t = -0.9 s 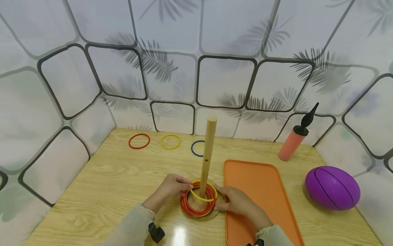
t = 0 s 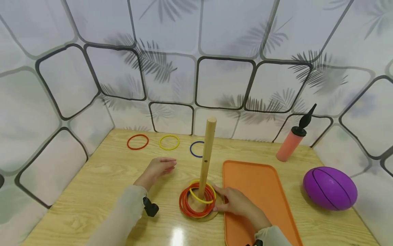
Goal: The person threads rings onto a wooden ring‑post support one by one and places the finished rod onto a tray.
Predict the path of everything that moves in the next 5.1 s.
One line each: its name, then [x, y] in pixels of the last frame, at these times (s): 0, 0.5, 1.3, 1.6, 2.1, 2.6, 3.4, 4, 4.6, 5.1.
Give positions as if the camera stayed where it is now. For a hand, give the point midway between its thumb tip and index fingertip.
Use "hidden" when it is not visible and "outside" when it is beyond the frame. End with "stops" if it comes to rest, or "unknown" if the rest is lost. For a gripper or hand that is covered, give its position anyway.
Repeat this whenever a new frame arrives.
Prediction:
yellow ring: [170, 142] [170, 142] [170, 142] [167, 143] [169, 146] [175, 155] [177, 133] [181, 118] [193, 115] [206, 129]
left hand: [176, 161] [168, 153] [169, 149] [169, 150] [171, 149] [172, 143] [170, 120] [171, 105] [182, 100] [194, 115]

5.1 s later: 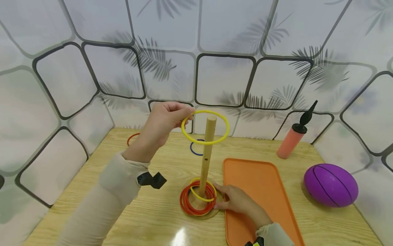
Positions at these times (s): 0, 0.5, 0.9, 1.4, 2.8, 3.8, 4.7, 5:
yellow ring: [206, 127] [207, 151] [206, 174] [201, 188] [198, 192] stops
left hand: [194, 113] [197, 136] [197, 159] [194, 173] [188, 163] [191, 148] [195, 154] [195, 155]

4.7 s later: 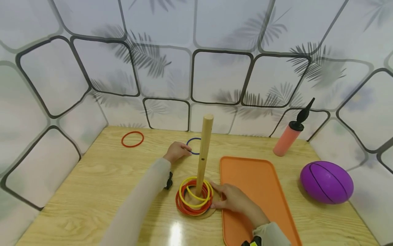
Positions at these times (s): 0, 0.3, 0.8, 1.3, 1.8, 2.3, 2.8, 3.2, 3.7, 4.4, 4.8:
blue ring: [196, 146] [194, 146] [190, 147] [191, 149] [184, 138] [175, 117] [177, 106] [193, 115] [205, 132] [199, 164] [198, 180]
left hand: [191, 152] [191, 154] [191, 154] [188, 141] [178, 128] [168, 109] [169, 94] [184, 100] [195, 117] [192, 148] [192, 163]

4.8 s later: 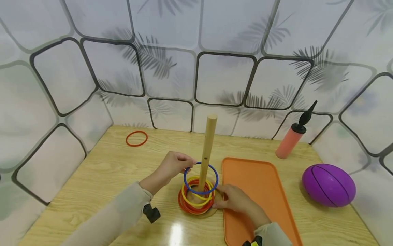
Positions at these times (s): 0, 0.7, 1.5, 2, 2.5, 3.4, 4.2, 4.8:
blue ring: [201, 178] [199, 190] [198, 195] stops
left hand: [196, 163] [195, 174] [192, 172] [177, 163] [154, 148] [142, 144] [143, 149] [148, 147]

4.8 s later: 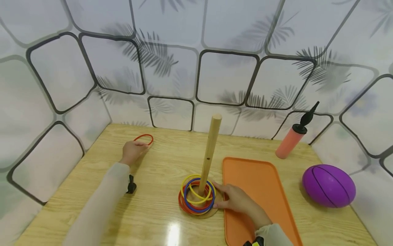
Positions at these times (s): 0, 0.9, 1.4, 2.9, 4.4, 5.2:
red ring: [142, 141] [172, 135] [173, 116] [212, 139] [197, 192] [197, 192]
left hand: [147, 146] [162, 126] [163, 111] [199, 127] [193, 176] [198, 163]

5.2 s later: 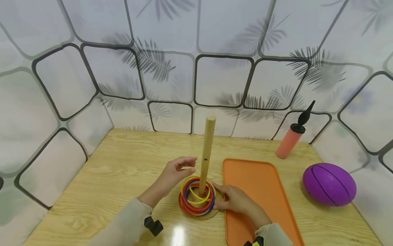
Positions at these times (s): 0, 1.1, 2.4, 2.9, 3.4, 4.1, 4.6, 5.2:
yellow ring: [196, 189] [200, 189] [201, 187] [201, 187] [196, 185] [192, 175] [207, 176] [209, 182]
blue ring: [199, 196] [203, 194] [203, 193] [203, 193] [199, 192] [195, 183] [210, 184] [212, 190]
red ring: [196, 193] [202, 190] [203, 189] [202, 189] [198, 189] [195, 179] [209, 180] [212, 187]
wooden ring post with round base: [204, 167] [205, 167] [205, 168] [204, 168] [200, 165] [195, 150] [212, 152] [216, 163]
orange tray: [257, 204] [257, 204] [257, 204] [256, 202] [251, 203] [237, 203] [215, 203] [209, 203]
left hand: [197, 164] [209, 166] [209, 166] [208, 166] [204, 163] [200, 148] [216, 150] [221, 161]
right hand: [212, 194] [225, 186] [279, 198] [280, 198] [274, 198] [259, 197] [239, 195] [233, 193]

